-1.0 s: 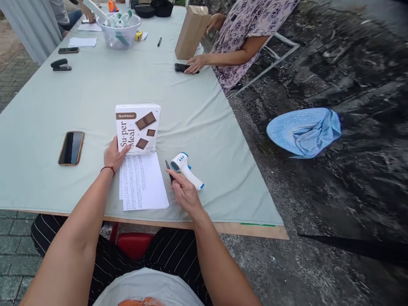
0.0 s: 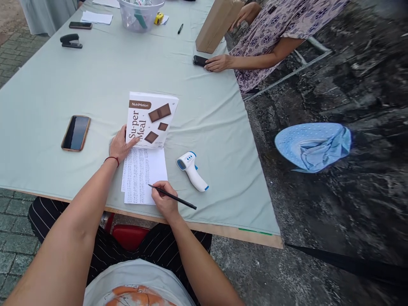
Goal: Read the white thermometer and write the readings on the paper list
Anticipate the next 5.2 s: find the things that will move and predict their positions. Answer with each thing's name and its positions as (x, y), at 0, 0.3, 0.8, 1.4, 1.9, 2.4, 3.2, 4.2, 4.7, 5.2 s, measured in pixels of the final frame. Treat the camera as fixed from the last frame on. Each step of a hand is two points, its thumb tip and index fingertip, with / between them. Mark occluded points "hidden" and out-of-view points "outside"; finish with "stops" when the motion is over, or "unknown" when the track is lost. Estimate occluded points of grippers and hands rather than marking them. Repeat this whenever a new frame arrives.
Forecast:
white and blue infrared thermometer: (191, 171) (191, 171) (191, 171) (191, 171) (191, 171) (191, 171) (191, 171) (191, 171) (191, 171) (185, 162)
black pen: (173, 196) (171, 195) (167, 195) (167, 196) (168, 196) (169, 196) (168, 196) (170, 195) (169, 198) (165, 179)
right hand: (153, 188)/(152, 188) (152, 187)/(153, 191) (151, 187)/(151, 191) (151, 187)/(150, 191) (151, 188)/(151, 192) (152, 187)/(152, 191) (153, 188)/(153, 192) (154, 187)/(154, 191) (162, 182)/(157, 177) (179, 167)/(183, 157)

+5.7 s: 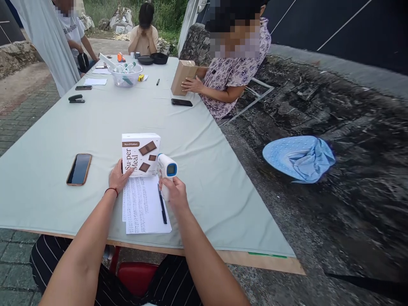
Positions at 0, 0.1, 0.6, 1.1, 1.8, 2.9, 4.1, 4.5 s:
white and blue infrared thermometer: (166, 173) (159, 167) (151, 162) (150, 162) (151, 162) (201, 203) (186, 195) (186, 195)
black pen: (162, 204) (162, 204) hidden hidden hidden hidden (162, 193) (175, 212)
right hand: (162, 178)/(161, 180) (155, 172)/(153, 172) (145, 164)/(144, 164) (144, 164)/(143, 164) (144, 163)/(144, 165) (192, 207)/(187, 197) (163, 199)/(160, 189) (168, 209)/(167, 198)

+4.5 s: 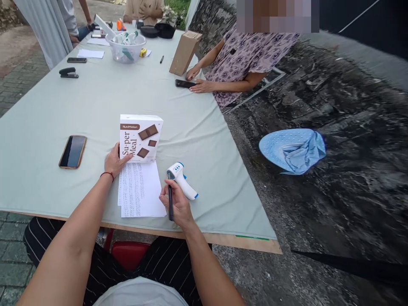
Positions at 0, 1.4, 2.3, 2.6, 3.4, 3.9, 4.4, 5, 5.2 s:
white and blue infrared thermometer: (182, 181) (182, 181) (182, 181) (182, 181) (182, 181) (182, 181) (182, 181) (178, 177) (169, 168)
black pen: (170, 197) (162, 210) (163, 210) (163, 210) (165, 209) (165, 210) (162, 199) (154, 189) (154, 189)
right hand: (163, 195)/(162, 184) (148, 203)/(150, 207) (150, 203)/(151, 208) (151, 203)/(152, 207) (152, 202)/(153, 207) (152, 202)/(153, 207) (165, 190)/(157, 181) (173, 182)/(180, 179) (164, 172)/(165, 173)

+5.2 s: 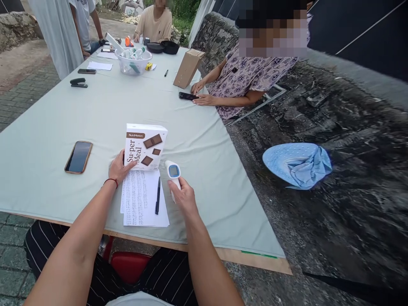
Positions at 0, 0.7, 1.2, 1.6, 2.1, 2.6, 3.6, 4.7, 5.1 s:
white and blue infrared thermometer: (173, 177) (155, 153) (157, 154) (163, 161) (206, 196) (185, 188) (186, 195) stops
black pen: (158, 196) (158, 196) (158, 196) (158, 196) (158, 196) (158, 196) (154, 195) (168, 220) (168, 220)
right hand: (168, 180)/(169, 181) (149, 156)/(148, 158) (149, 156)/(149, 158) (154, 165)/(154, 167) (184, 204)/(183, 202) (178, 194)/(186, 186) (165, 192)/(161, 194) (153, 213)/(153, 216) (153, 213)/(153, 217)

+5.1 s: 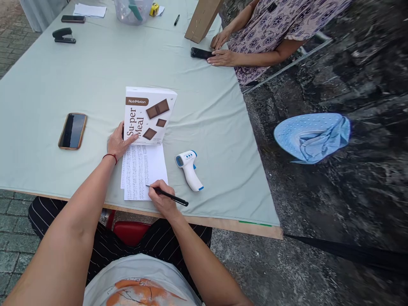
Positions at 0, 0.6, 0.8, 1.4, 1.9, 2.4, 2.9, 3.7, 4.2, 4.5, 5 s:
white and blue infrared thermometer: (189, 170) (189, 170) (189, 170) (189, 170) (189, 170) (189, 170) (189, 170) (189, 170) (187, 163) (172, 138) (161, 123)
black pen: (168, 195) (169, 194) (168, 194) (169, 195) (171, 194) (170, 195) (170, 195) (158, 167) stops
right hand: (152, 188)/(152, 192) (153, 187)/(153, 190) (153, 188)/(153, 191) (154, 188)/(154, 191) (154, 187)/(154, 189) (155, 187)/(155, 191) (155, 188)/(156, 191) (173, 163)/(165, 150) (178, 168)/(185, 164) (166, 148)/(165, 145) (151, 130)/(152, 134)

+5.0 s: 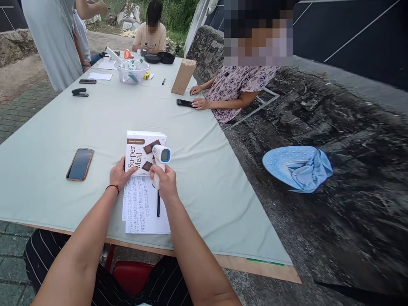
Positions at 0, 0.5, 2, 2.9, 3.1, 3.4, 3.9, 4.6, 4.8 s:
white and blue infrared thermometer: (159, 162) (158, 162) (181, 187) (189, 198) (190, 197) (195, 203) stops
black pen: (158, 201) (158, 201) (158, 201) (158, 201) (158, 201) (158, 201) (151, 197) (177, 225) (174, 228)
right hand: (152, 165)/(154, 168) (150, 164)/(150, 164) (173, 193)/(171, 193) (187, 204)/(191, 196) (188, 203)/(195, 195) (169, 194)/(162, 190) (164, 194)/(159, 194) (158, 218)/(158, 220) (158, 220)/(157, 223)

